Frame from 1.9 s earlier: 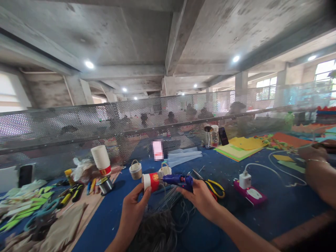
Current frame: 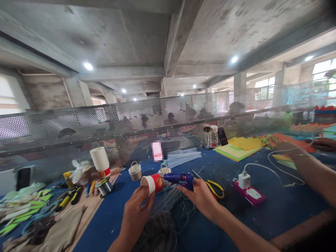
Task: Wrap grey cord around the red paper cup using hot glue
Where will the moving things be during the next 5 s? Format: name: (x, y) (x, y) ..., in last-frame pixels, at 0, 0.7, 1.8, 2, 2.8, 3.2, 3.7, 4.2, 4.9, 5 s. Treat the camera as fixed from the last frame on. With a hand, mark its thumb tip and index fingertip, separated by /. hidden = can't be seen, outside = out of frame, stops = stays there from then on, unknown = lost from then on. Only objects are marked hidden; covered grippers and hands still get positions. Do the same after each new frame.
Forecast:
red and white paper cup: (153, 183) (152, 184) (150, 181) (150, 181) (150, 184) (147, 182) (143, 180) (148, 182) (151, 182) (151, 183)
blue hot glue gun: (182, 180) (182, 180) (181, 182) (180, 182) (171, 187) (166, 197) (196, 181) (203, 186) (205, 188) (205, 188)
left hand: (153, 193)/(155, 193) (153, 193)/(156, 197) (150, 192)/(151, 192) (149, 191)/(150, 192) (147, 184)/(150, 182) (139, 181)/(141, 178) (137, 180)/(139, 175) (143, 184)/(146, 178) (146, 186)/(150, 181) (147, 186)/(150, 182)
right hand: (179, 186)/(180, 186) (179, 186)/(178, 182) (179, 188)/(178, 185) (178, 189)/(177, 185) (181, 197)/(172, 182) (181, 195)/(169, 189) (205, 187)/(199, 177) (210, 193)/(207, 185) (159, 198)/(159, 195) (163, 189)/(164, 192)

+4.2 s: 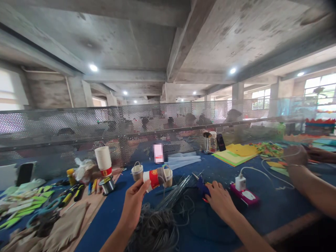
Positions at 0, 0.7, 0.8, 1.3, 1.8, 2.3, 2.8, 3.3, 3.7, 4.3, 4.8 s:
red and white paper cup: (154, 179) (157, 179) (157, 181) (162, 188) (164, 190) (163, 190) (163, 190) (163, 190) (163, 190) (163, 191) (160, 181)
left hand: (150, 181)/(152, 176) (153, 183)/(155, 179) (153, 183)/(156, 179) (160, 186)/(161, 186) (161, 189)/(162, 191) (160, 189)/(161, 191) (159, 190)/(159, 195) (159, 191)/(160, 194) (159, 191)/(159, 196) (159, 192)/(159, 196) (155, 185)/(158, 183)
right hand: (209, 194)/(206, 186) (165, 194)/(164, 192) (168, 186)/(168, 190) (171, 174)/(169, 175) (171, 175)/(171, 177) (172, 176)/(171, 177) (171, 177)/(170, 179) (171, 178)/(171, 180) (173, 176)/(172, 178) (171, 180)/(171, 183) (173, 173)/(170, 177)

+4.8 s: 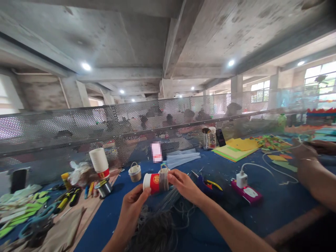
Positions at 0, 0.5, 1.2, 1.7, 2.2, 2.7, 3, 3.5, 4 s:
red and white paper cup: (156, 183) (154, 184) (156, 187) (160, 194) stops
left hand: (150, 188)/(153, 185) (148, 186)/(152, 180) (151, 188)/(155, 183) (156, 192)/(159, 194) (158, 193)/(159, 197) (158, 193)/(160, 194) (157, 194)/(159, 196) stops
right hand: (169, 174)/(166, 178) (162, 193)/(162, 174) (168, 179)/(163, 182) (174, 169)/(173, 174) (176, 168)/(175, 172) (177, 166)/(176, 171) (175, 169)/(175, 173) (174, 173)/(173, 176) (171, 181)/(171, 184)

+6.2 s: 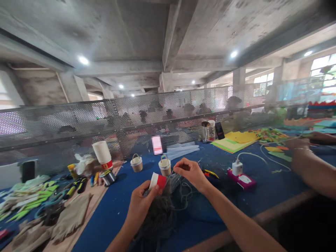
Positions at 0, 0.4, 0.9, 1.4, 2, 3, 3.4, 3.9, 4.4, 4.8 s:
red and white paper cup: (160, 184) (163, 187) (162, 188) (160, 183) (161, 183) (162, 181) (165, 174) (164, 178) (156, 175) (150, 172)
left hand: (159, 185)/(159, 193) (160, 188)/(159, 195) (160, 187)/(161, 191) (156, 183)/(161, 178) (158, 185)/(163, 182) (157, 183)/(161, 181) (160, 172)/(165, 173) (159, 176)/(163, 178) unknown
right hand: (174, 169)/(175, 169) (174, 169)/(175, 170) (172, 174)/(171, 174) (169, 185)/(168, 173) (170, 189)/(169, 174) (172, 189)/(169, 172) (174, 184)/(171, 168) (179, 178)/(173, 169) (178, 180)/(175, 179) (177, 196)/(171, 196)

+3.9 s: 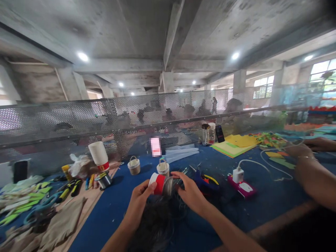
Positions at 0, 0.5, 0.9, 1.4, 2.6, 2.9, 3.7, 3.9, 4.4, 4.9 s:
red and white paper cup: (162, 185) (154, 181) (148, 178) (150, 179) (149, 180) (150, 181) (148, 178) stops
blue hot glue gun: (203, 182) (203, 182) (203, 182) (200, 183) (171, 177) (173, 181) (171, 186) stops
right hand: (178, 185)/(171, 174) (177, 188)/(174, 187) (176, 205)/(170, 205) (205, 187)/(204, 181) (166, 184)/(165, 183) (168, 187)/(170, 192) (168, 193)/(171, 194) (169, 192)/(172, 194) stops

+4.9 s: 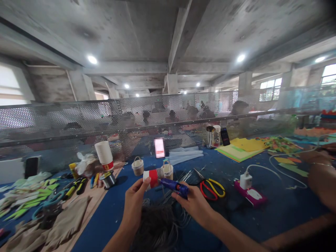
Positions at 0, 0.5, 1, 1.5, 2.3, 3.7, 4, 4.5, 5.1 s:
blue hot glue gun: (176, 187) (176, 187) (177, 186) (178, 185) (179, 183) (182, 178) (184, 177) (183, 177) (174, 190)
left hand: (150, 178)/(153, 177) (152, 179)/(153, 177) (152, 178)/(154, 177) (152, 179)/(155, 178) (154, 181)/(155, 178) (156, 186)/(157, 182) (157, 186)/(158, 182) (157, 187)/(159, 183) (150, 178)/(153, 177)
right hand: (174, 193)/(178, 196) (174, 193)/(177, 195) (174, 193)/(176, 193) (174, 192)/(177, 194) (175, 191)/(178, 193) (179, 184)/(178, 190) (179, 183)/(180, 191) (179, 185)/(179, 188) (187, 199)/(177, 181)

